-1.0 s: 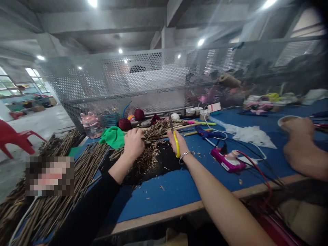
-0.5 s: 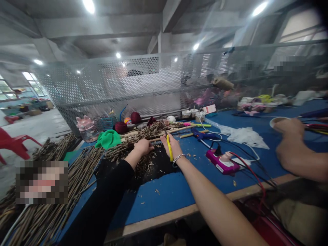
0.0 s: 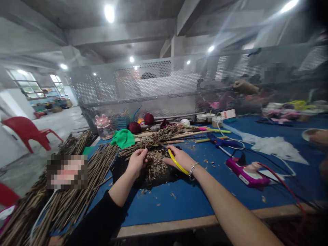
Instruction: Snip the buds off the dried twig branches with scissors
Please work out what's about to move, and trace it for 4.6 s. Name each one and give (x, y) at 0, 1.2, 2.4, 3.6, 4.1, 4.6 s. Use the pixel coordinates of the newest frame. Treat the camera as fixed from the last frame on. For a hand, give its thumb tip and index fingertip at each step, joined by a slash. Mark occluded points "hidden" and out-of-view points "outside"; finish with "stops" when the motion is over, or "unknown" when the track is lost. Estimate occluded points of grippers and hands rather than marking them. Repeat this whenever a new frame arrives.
yellow-handled scissors: (172, 156) (167, 163) stops
left hand: (148, 149)/(147, 153) (149, 151)/(148, 154) (151, 156)/(150, 154) (150, 154)/(145, 155) (150, 155)/(143, 156) (147, 153)/(140, 155)
right hand: (163, 160)/(166, 150) (160, 167)/(162, 159) (159, 170)/(163, 162) (160, 169)/(165, 164) (158, 169)/(170, 171) (159, 170)/(165, 165)

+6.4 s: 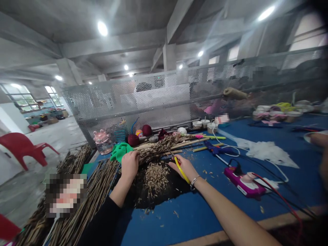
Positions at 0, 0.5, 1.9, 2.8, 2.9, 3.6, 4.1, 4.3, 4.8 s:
yellow-handled scissors: (178, 165) (171, 164) (178, 181) (175, 184) (175, 184) (173, 185) stops
long dried twig with buds: (152, 148) (146, 152) (163, 197) (169, 206) (169, 206) (169, 204) stops
left hand: (139, 156)/(141, 154) (134, 155)/(135, 155) (160, 180)/(154, 176) (171, 191)/(165, 187) (170, 191)/(165, 187) (169, 189)/(165, 186) (168, 187)/(164, 185) stops
right hand: (170, 163)/(173, 159) (166, 164)/(170, 158) (169, 184)/(173, 176) (167, 189)/(170, 179) (167, 188)/(169, 181) (165, 192)/(167, 179) (164, 190)/(165, 176) (163, 189)/(165, 178) (163, 189)/(168, 185)

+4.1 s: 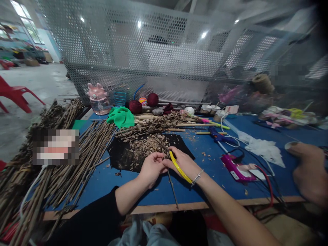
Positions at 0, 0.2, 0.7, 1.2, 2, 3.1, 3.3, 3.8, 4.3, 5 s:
yellow-handled scissors: (173, 157) (172, 157) (173, 159) (172, 158) (171, 158) (168, 146) (169, 145) (168, 147) (167, 149) (166, 150)
long dried twig with buds: (169, 174) (169, 175) (167, 173) (167, 173) (166, 173) (164, 153) (164, 152) (163, 155) (161, 155) (160, 157)
left hand: (172, 161)/(165, 158) (172, 161)/(164, 157) (171, 159)/(164, 157) (171, 159)/(166, 157) (169, 156)/(168, 152) (166, 143)/(164, 135) (166, 143)/(162, 135) (165, 146)/(160, 137) (164, 147)/(159, 138) (163, 147)/(163, 141)
right hand: (164, 161)/(167, 149) (163, 161)/(165, 151) (164, 161)/(168, 158) (163, 165)/(165, 154) (162, 164)/(166, 153) (160, 150)/(163, 137) (160, 148)/(164, 134) (158, 151)/(164, 135) (156, 152)/(160, 143) (156, 156)/(160, 140)

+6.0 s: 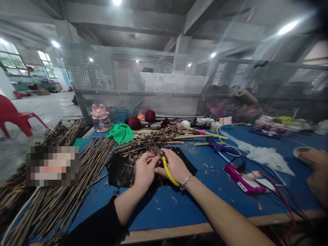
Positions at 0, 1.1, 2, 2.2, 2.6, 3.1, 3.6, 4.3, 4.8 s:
left hand: (160, 157)/(156, 156) (160, 159)/(159, 159) (159, 156)/(158, 156) (158, 155)/(157, 155) (159, 156)/(159, 156) (159, 155)/(159, 155) (159, 156)/(160, 157) (158, 156)/(160, 157) (162, 159)/(164, 158)

